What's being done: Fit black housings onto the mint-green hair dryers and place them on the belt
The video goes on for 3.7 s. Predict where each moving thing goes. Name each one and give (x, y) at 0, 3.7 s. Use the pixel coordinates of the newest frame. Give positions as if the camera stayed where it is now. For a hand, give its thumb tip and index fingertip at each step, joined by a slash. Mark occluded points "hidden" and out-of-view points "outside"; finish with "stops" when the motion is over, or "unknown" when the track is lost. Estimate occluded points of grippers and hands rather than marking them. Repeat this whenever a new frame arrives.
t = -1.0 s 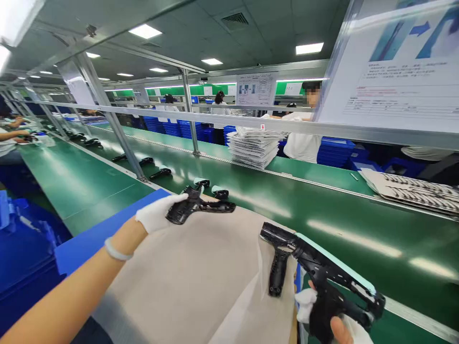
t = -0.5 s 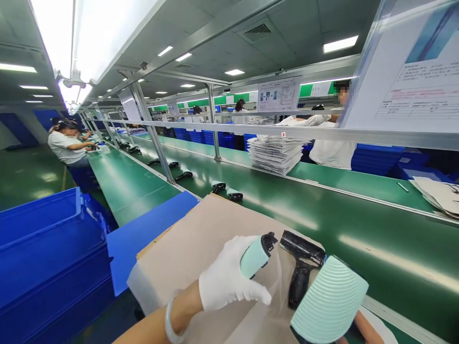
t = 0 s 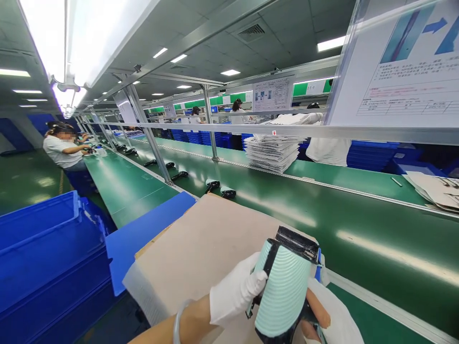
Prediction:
mint-green and black hair dryer half shell: (263, 268) (295, 321)
mint-green and black hair dryer half shell: (283, 291) (319, 317)
left hand: (267, 271)/(289, 259) outside/(282, 258)
right hand: (306, 309)/(299, 275) (303, 279)/(291, 275)

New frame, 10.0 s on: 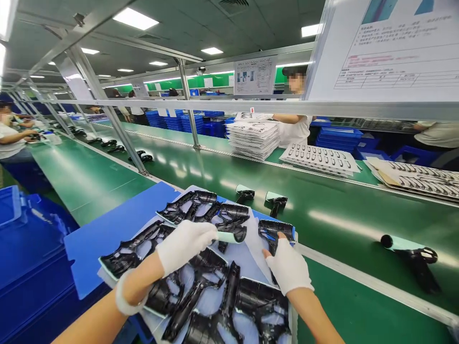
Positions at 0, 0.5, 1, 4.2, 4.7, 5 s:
mint-green and black hair dryer half shell: (228, 234) (203, 227) hidden (260, 272) (266, 288) (265, 286)
mint-green and black hair dryer half shell: (276, 232) (292, 252) (317, 284) hidden hidden hidden
left hand: (214, 233)/(211, 246) (198, 223)/(196, 211) unknown

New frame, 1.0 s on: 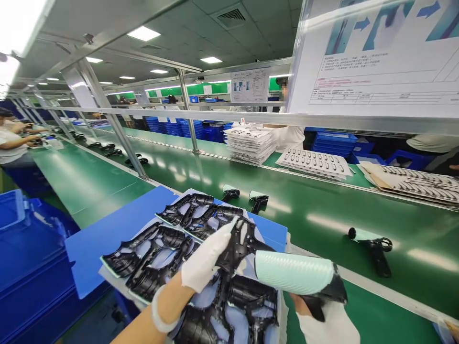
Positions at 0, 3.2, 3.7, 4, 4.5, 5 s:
mint-green and black hair dryer half shell: hidden (246, 262) (250, 274) (251, 275) (254, 283) (248, 278)
mint-green and black hair dryer half shell: (301, 277) hidden hidden hidden (280, 283) (277, 275)

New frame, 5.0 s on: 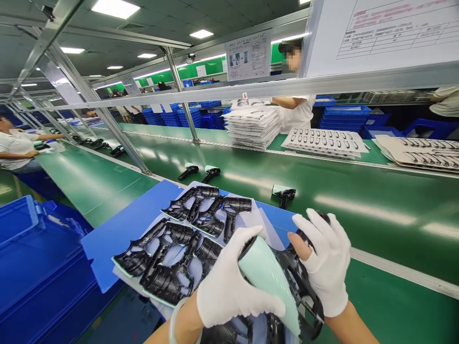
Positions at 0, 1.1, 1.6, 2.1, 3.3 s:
mint-green and black hair dryer half shell: (267, 282) (246, 275) (196, 224) (198, 216) (223, 237)
mint-green and black hair dryer half shell: (236, 206) (236, 206) (236, 206) (236, 206) (242, 253)
left hand: (287, 313)/(261, 230) (237, 228)/(254, 237) (188, 225)/(203, 223) (190, 216)/(195, 223) (228, 222)/(245, 217)

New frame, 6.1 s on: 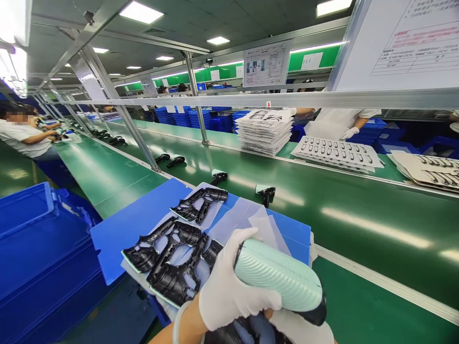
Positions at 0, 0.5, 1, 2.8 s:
mint-green and black hair dryer half shell: (273, 283) (276, 289) (277, 293) (261, 279)
left hand: (284, 307)/(256, 233) (266, 277)/(258, 237) (271, 299)/(259, 238) (246, 233)/(258, 237)

